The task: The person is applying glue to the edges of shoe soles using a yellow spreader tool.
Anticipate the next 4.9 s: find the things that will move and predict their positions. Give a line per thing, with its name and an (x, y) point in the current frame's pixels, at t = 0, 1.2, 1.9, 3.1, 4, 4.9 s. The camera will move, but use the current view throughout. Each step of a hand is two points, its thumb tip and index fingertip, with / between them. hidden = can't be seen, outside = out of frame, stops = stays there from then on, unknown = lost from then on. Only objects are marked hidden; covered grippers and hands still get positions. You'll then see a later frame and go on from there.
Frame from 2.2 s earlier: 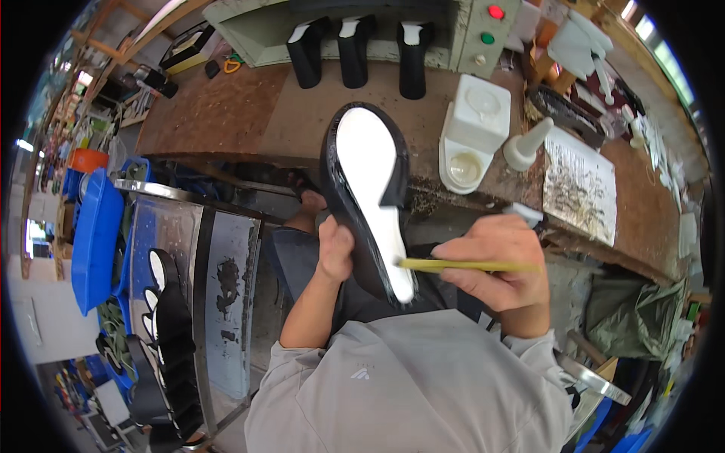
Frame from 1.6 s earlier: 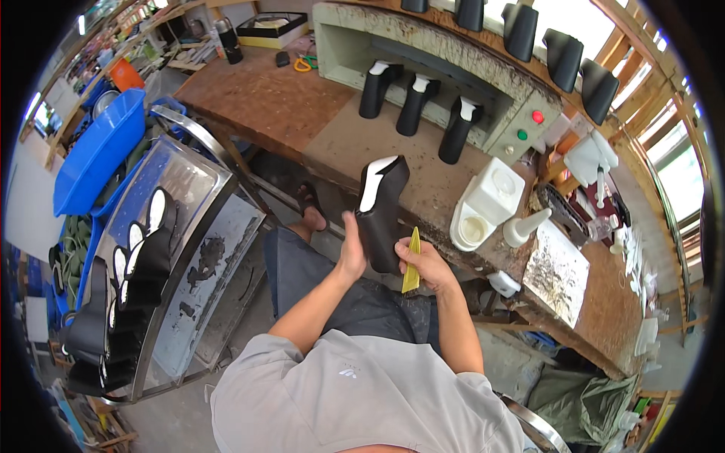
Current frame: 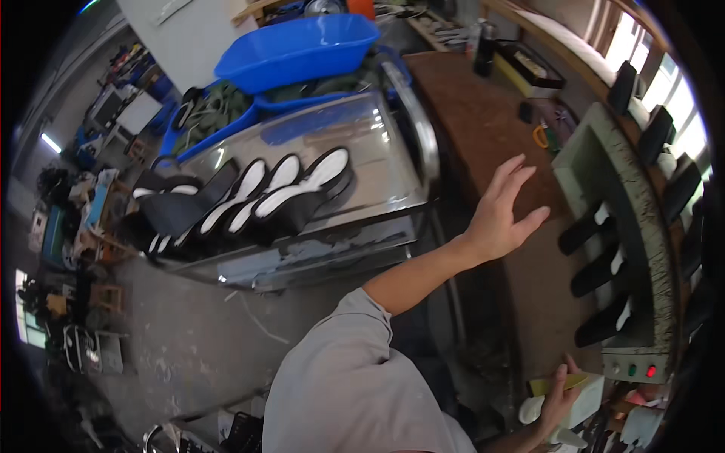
yellow glue brush: (553, 385) (475, 414) (486, 411) (535, 432) (538, 446) outside
black wedge sole with white base: (304, 195) (314, 184) (415, 214) (487, 322) (458, 400) (451, 418)
black wedge sole with white base: (266, 195) (279, 174) (404, 166) (521, 206) stops
left hand: (541, 213)/(528, 170) (301, 203)/(270, 184) (358, 260)/(337, 222) (503, 368)/(523, 340) (475, 400)/(497, 387) (458, 421)/(472, 421)
right hand: (563, 367)/(566, 358) (478, 401)/(480, 390) (489, 399)/(491, 389) (537, 429)/(540, 425) (540, 442)/(542, 437) outside

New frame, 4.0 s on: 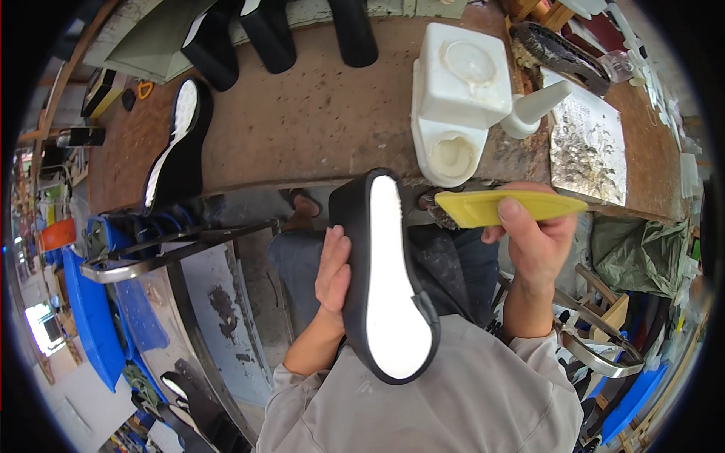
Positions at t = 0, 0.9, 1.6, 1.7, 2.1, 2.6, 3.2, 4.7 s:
yellow glue brush: (504, 207) (474, 385) (449, 425) (447, 428) (439, 435) (434, 445) (451, 447) (489, 172)
black wedge sole with white base: (385, 275) (372, 374) (363, 378) (365, 377) (372, 368) (383, 364) (396, 382) (329, 277)
left hand: (385, 263)/(341, 262) (362, 344)/(336, 361) (360, 335)/(330, 352) (362, 334)/(331, 348) (369, 324)/(340, 324) (379, 326)/(367, 300) (409, 369)/(419, 320) (307, 294)/(345, 226)
right hand: (498, 202)/(491, 191) (453, 382)/(460, 378) (433, 424)/(435, 420) (432, 426)/(434, 422) (426, 431)/(428, 430) (425, 440)/(423, 440) (445, 442)/(437, 442) (481, 173)/(479, 163)

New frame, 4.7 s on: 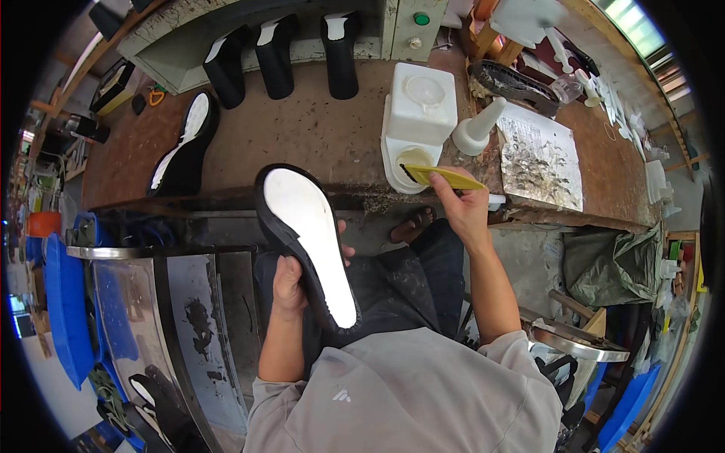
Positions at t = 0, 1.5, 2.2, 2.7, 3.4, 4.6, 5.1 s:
yellow glue brush: (443, 177) (433, 319) (449, 382) (449, 360) (434, 257) (381, 223) (373, 226)
black wedge sole with white base: (308, 243) (316, 254) (302, 254) (317, 271) (335, 315) (227, 305) (198, 297)
left hand: (288, 264)/(323, 219) (335, 316)/(329, 267) (266, 281)/(287, 226) (288, 302)/(309, 239) (340, 376)/(343, 315) (259, 310)/(239, 309) (208, 276)/(193, 299)
right hand: (436, 177)/(435, 170) (427, 350)/(428, 335) (454, 385)/(447, 378) (446, 374)/(447, 358) (424, 292)/(402, 251) (356, 213)/(354, 210) (354, 213)/(357, 214)

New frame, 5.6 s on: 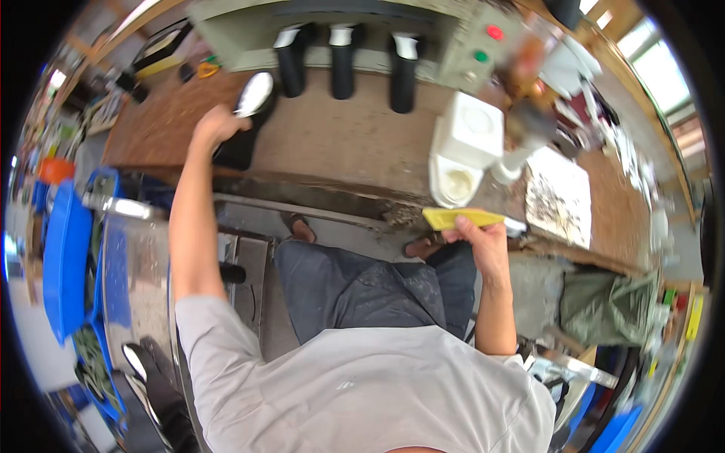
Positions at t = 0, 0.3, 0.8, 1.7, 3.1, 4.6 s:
yellow glue brush: (463, 219) (490, 200) (474, 198) (491, 219) (453, 374) (483, 370)
black wedge sole with white base: (247, 117) (279, 157) (358, 249) (399, 287) (392, 313) (408, 339)
left hand: (248, 128)/(229, 122) (314, 190)/(265, 159) (377, 243)/(365, 221) (398, 287)/(385, 277) (384, 299)/(362, 290) (425, 327)/(435, 302)
right hand: (459, 216)/(455, 211) (487, 198)/(485, 193) (469, 196)/(467, 192) (481, 222)/(484, 206) (440, 375)/(447, 364) (484, 370)/(477, 363)

